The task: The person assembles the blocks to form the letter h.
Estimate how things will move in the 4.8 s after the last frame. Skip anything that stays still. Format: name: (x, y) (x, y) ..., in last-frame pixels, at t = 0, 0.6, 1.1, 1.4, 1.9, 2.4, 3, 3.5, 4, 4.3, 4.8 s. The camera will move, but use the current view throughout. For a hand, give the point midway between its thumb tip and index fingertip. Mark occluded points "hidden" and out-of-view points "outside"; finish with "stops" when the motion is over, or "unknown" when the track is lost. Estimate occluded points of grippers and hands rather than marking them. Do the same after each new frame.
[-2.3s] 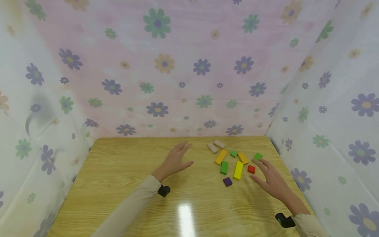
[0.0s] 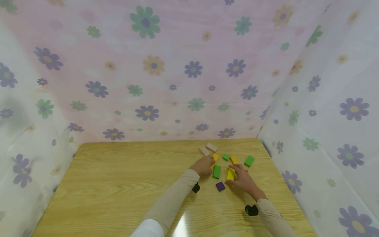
long orange block: (214, 159) (213, 166) (211, 169) (209, 171) (202, 169) (190, 167) (174, 167) (164, 168) (155, 176) (153, 183) (152, 194)
left hand: (216, 167) (217, 171) (215, 174) (214, 173) (209, 170) (196, 167) (180, 167) (171, 169) (162, 177) (159, 185) (159, 197)

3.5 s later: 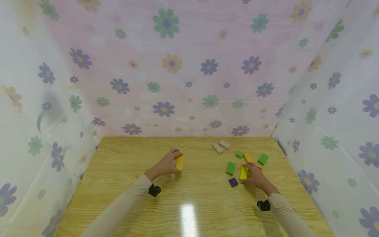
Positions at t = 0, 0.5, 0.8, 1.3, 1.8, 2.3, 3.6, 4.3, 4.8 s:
long orange block: (179, 162) (171, 169) (169, 175) (169, 185) (168, 198) (165, 200) (162, 199) stops
left hand: (185, 163) (177, 170) (175, 178) (174, 189) (174, 200) (172, 203) (168, 202) stops

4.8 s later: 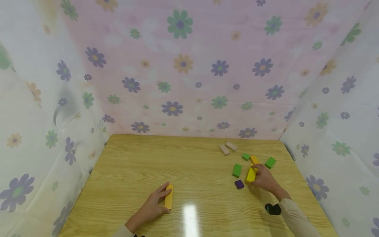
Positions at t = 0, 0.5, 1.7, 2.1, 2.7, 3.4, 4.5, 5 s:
long yellow block: (251, 174) (242, 172) (222, 168) (216, 168) (207, 169) (197, 167) (184, 168) (179, 169)
right hand: (254, 177) (246, 172) (224, 171) (218, 171) (209, 172) (199, 170) (186, 171) (182, 172)

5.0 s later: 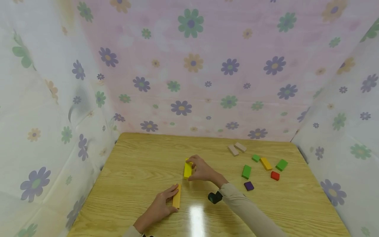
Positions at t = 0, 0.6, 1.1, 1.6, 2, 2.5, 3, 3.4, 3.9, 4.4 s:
long yellow block: (188, 169) (185, 171) (181, 173) stops
left hand: (182, 201) (182, 200) (182, 200) (182, 200) (182, 201) (182, 199) (183, 193) (184, 191) stops
right hand: (190, 171) (186, 173) (183, 175) (181, 176) (181, 176) (181, 177) (182, 177) (190, 174) (209, 167) (221, 165)

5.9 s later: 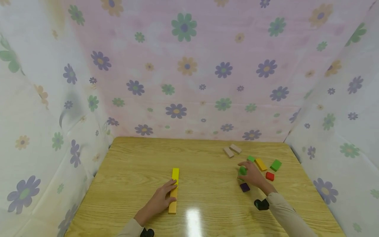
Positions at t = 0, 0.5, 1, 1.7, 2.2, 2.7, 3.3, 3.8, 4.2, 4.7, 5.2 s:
green rectangular block: (242, 172) (241, 173) (242, 173) (235, 171) (227, 170) (219, 169) (210, 167) (205, 166) (199, 165) (194, 163) (190, 162)
right hand: (242, 172) (243, 174) (244, 174) (238, 172) (231, 171) (223, 171) (213, 168) (207, 166) (202, 165) (197, 164) (192, 163)

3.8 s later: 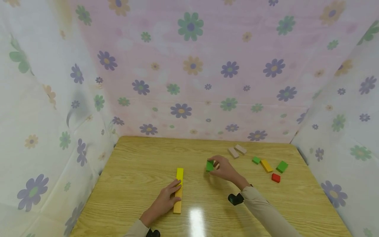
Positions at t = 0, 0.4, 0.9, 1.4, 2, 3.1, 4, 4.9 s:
green rectangular block: (210, 167) (205, 165) (199, 164) (195, 163) (188, 162) (181, 163) stops
right hand: (212, 167) (207, 166) (201, 164) (197, 163) (190, 163) (182, 164) (184, 163) (205, 155)

